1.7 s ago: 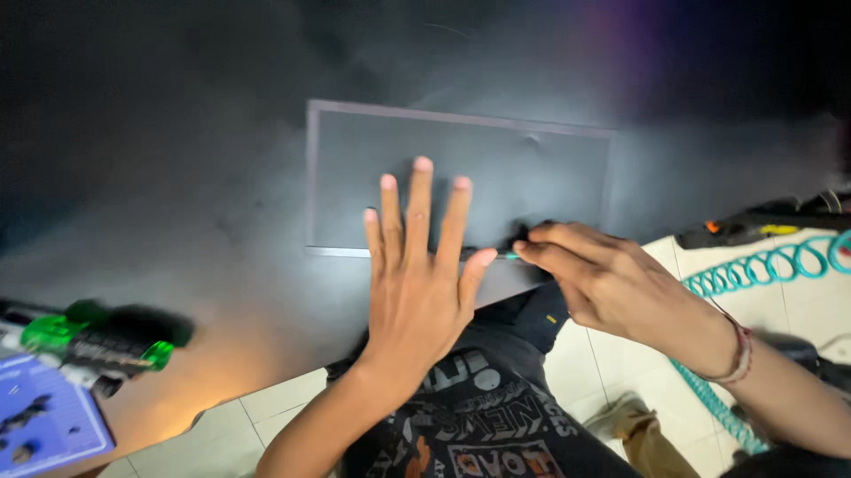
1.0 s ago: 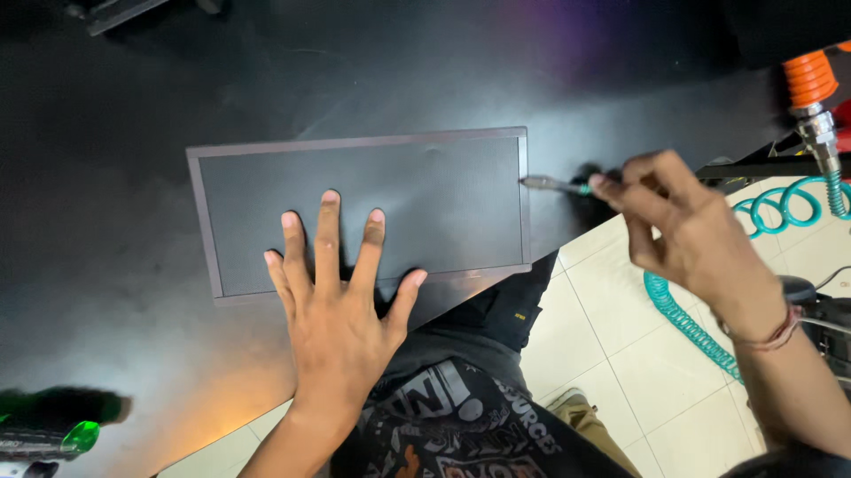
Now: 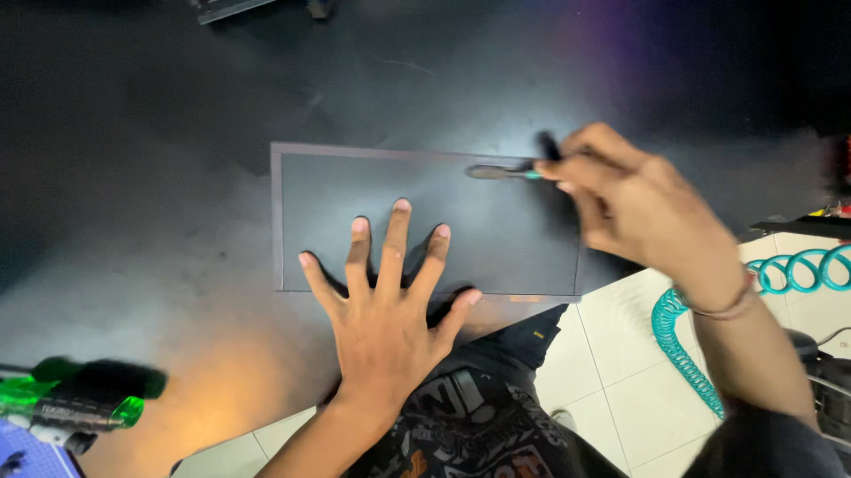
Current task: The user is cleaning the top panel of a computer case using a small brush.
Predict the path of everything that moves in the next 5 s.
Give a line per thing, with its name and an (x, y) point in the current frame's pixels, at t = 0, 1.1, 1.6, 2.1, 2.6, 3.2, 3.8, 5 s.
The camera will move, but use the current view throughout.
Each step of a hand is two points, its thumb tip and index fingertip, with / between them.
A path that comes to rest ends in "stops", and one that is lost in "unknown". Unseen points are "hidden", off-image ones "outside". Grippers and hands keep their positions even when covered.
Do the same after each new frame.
rectangular mesh dust filter: (428, 223) (411, 223) (397, 227) (403, 228) (417, 230) (437, 225) (439, 226) (425, 309)
teal and black toothbrush: (535, 174) (469, 178) (408, 155) (378, 142) (554, 200) (606, 192) (538, 187) (587, 223)
left hand: (477, 291)/(442, 231) (436, 280)/(349, 226) (425, 286)/(315, 230) (432, 281)/(294, 232) (443, 282)/(314, 221) (437, 281)/(410, 226) (444, 280)/(401, 225) (334, 302)/(322, 275)
right hand: (575, 186)/(540, 171) (525, 186)/(474, 175) (466, 159)/(413, 150) (437, 150)/(382, 135) (594, 215)/(556, 197) (629, 218)/(625, 211) (555, 216)/(555, 209) (583, 261)/(586, 233)

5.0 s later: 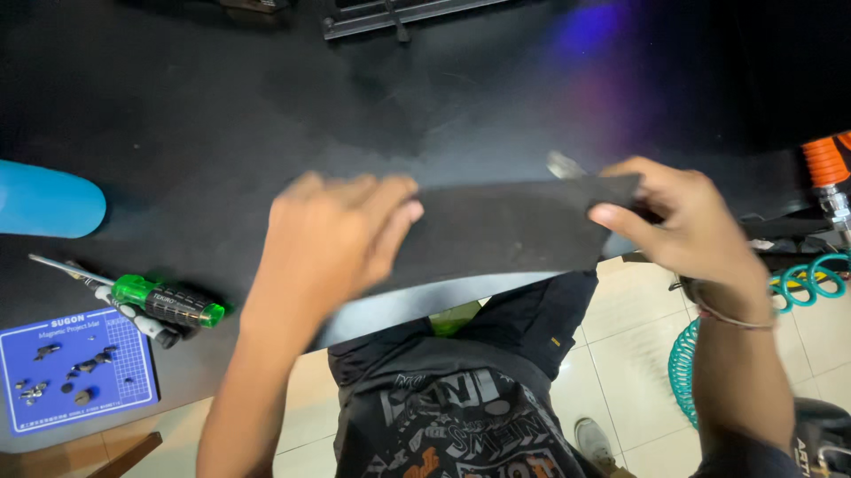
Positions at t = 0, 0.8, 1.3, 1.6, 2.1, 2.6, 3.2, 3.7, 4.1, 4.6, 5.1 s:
rectangular mesh dust filter: (472, 239) (396, 230) (399, 234) (402, 235) (408, 231) (406, 231) (405, 231) (404, 233) stops
teal and black toothbrush: (598, 186) (486, 219) (522, 231) (483, 284) (535, 296) (466, 305) (489, 280) (545, 239) (502, 224) (487, 198) (529, 179)
left hand: (412, 207)/(404, 191) (418, 253)/(423, 207) (449, 267)/(419, 202) (439, 275)/(422, 207) (444, 278)/(432, 212) (448, 306)/(430, 213) (441, 278)/(402, 205) (441, 283)/(412, 209) (434, 290)/(422, 210) (436, 291)/(413, 204) (435, 288)/(416, 200)
right hand: (596, 215)/(598, 196) (502, 232)/(488, 224) (541, 241)/(519, 230) (510, 303)/(488, 282) (548, 319)/(535, 311) (492, 330)/(467, 304) (511, 303)/(491, 300) (558, 243)/(553, 256) (523, 248)/(506, 243) (512, 229)/(491, 209) (555, 202)/(534, 179)

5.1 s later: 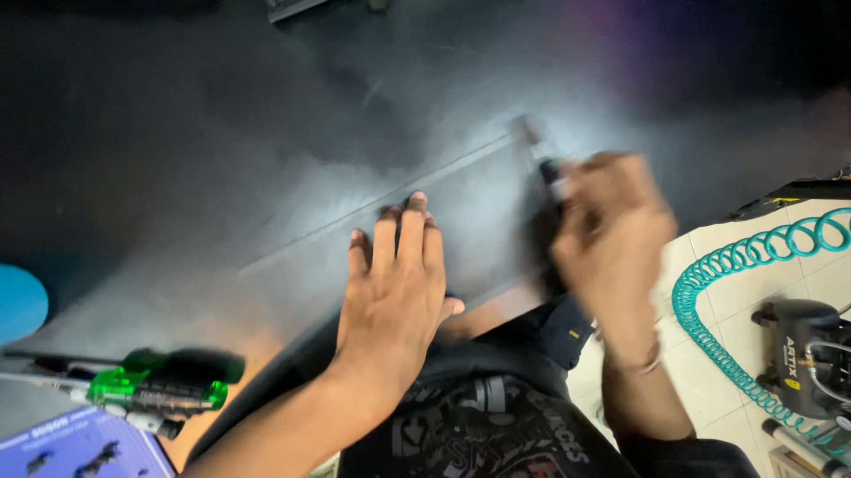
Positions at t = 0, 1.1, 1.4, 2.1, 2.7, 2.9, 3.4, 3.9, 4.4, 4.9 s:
rectangular mesh dust filter: (406, 259) (410, 256) (409, 255) (409, 255) (409, 256) (413, 254) (418, 263) (414, 261) (424, 262) (408, 266)
teal and black toothbrush: (555, 177) (531, 171) (539, 193) (556, 190) (575, 254) (586, 272) (607, 278) (566, 296) (432, 352) (400, 366)
left hand: (455, 309)/(420, 217) (455, 310)/(429, 217) (455, 309)/(426, 220) (456, 308)/(426, 217) (452, 312)/(421, 221) (453, 310)/(425, 222) (391, 332)/(380, 294) (388, 337)/(364, 304) (335, 370)/(327, 356) (328, 383)/(319, 359)
right hand: (588, 203)/(562, 177) (548, 187)/(537, 180) (558, 213)/(543, 196) (573, 204)/(561, 195) (590, 267)/(577, 259) (604, 286)/(589, 273) (622, 289)/(612, 277) (583, 310)/(569, 299) (457, 362)/(443, 362) (422, 367)/(402, 362)

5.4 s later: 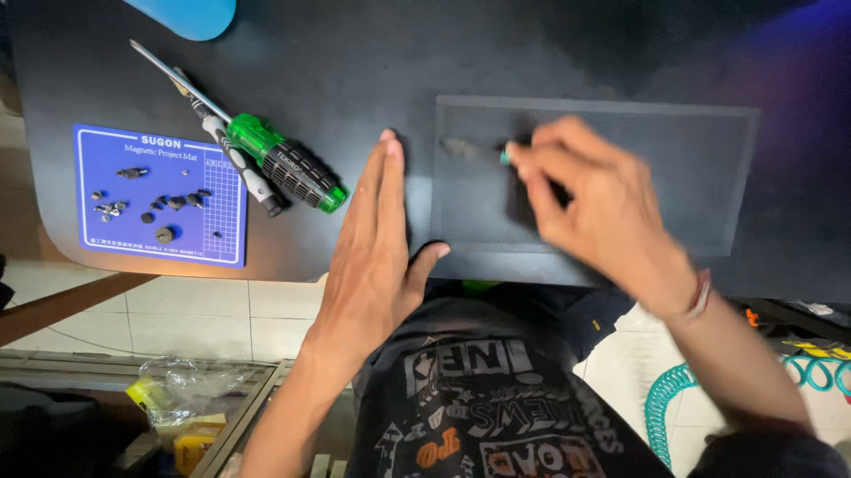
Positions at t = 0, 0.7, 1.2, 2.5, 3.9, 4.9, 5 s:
teal and black toothbrush: (507, 157) (488, 143) (562, 113) (622, 158) (549, 127) (572, 231) (614, 218)
left hand: (440, 240)/(395, 148) (436, 245)/(424, 102) (445, 243)/(455, 120) (440, 239)/(448, 122) (415, 232)/(472, 189) (514, 240)/(490, 153) (516, 241)/(491, 150)
right hand: (525, 166)/(510, 156) (510, 147)/(490, 149) (582, 120)/(566, 108) (646, 183)/(629, 194) (569, 137)/(554, 127) (637, 234)/(641, 229) (627, 240)/(618, 233)

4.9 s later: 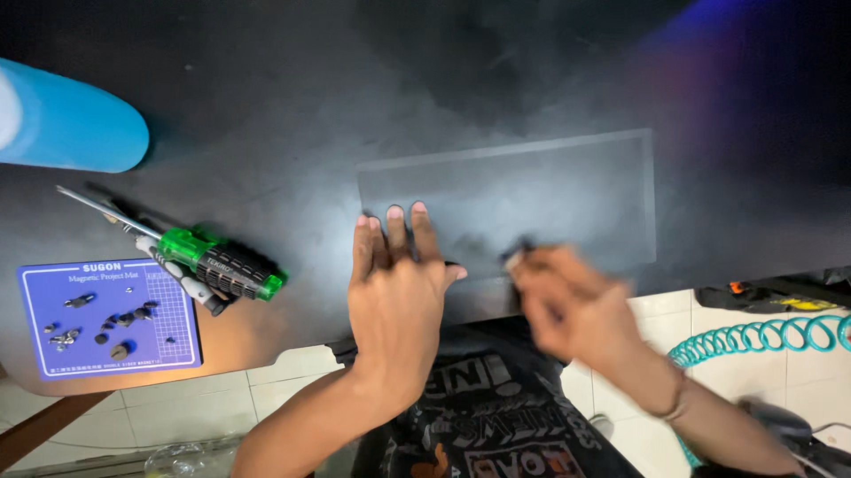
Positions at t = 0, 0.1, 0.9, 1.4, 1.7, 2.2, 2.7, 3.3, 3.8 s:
rectangular mesh dust filter: (512, 210) (513, 204) (512, 200) (511, 199) (525, 214) (582, 192) (598, 195) (740, 226) (845, 244)
teal and black toothbrush: (513, 262) (540, 247) (636, 178) (662, 171) (686, 182) (673, 239) (702, 227) outside outside
left hand: (459, 282)/(414, 213) (462, 283)/(414, 210) (464, 276)/(450, 167) (465, 274)/(450, 160) (469, 213)/(472, 167) (500, 237)/(499, 206) (500, 189)/(524, 188) (563, 98)/(567, 38) (735, 124)/(732, 57)
right hand: (571, 253)/(572, 248) (557, 265)/(546, 260) (627, 207)/(615, 209) (672, 191)/(668, 172) (689, 205)/(688, 180) (645, 250)/(644, 207) (666, 230)/(671, 212) (809, 248)/(836, 236) outside

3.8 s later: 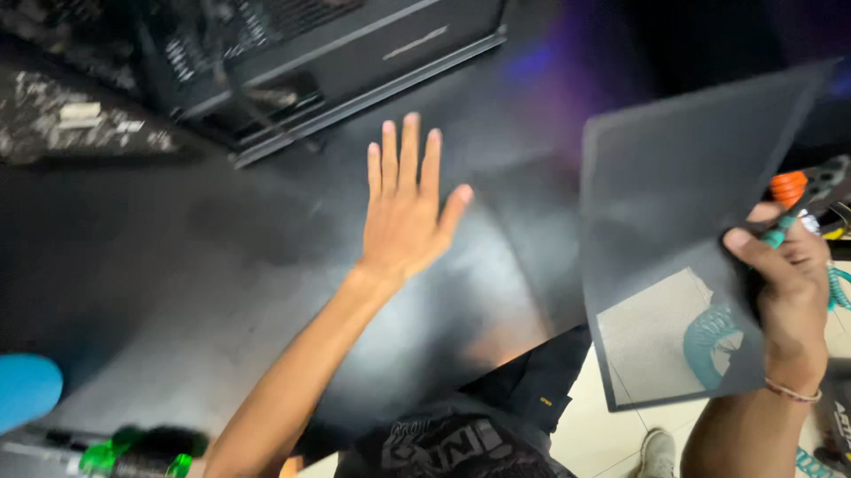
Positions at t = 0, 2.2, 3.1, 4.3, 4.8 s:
rectangular mesh dust filter: (681, 246) (638, 245) (487, 275) (275, 339) (232, 337)
teal and black toothbrush: (785, 226) (745, 225) (576, 234) (370, 284) (360, 274)
left hand: (491, 210)/(472, 157) (609, 281)/(606, 270) (419, 305)/(411, 278) (235, 386)/(183, 348) (196, 391)/(176, 388)
right hand: (733, 237)/(750, 225) (712, 227)/(697, 213) (550, 246)/(542, 231) (370, 319)/(338, 291) (349, 309)/(330, 264)

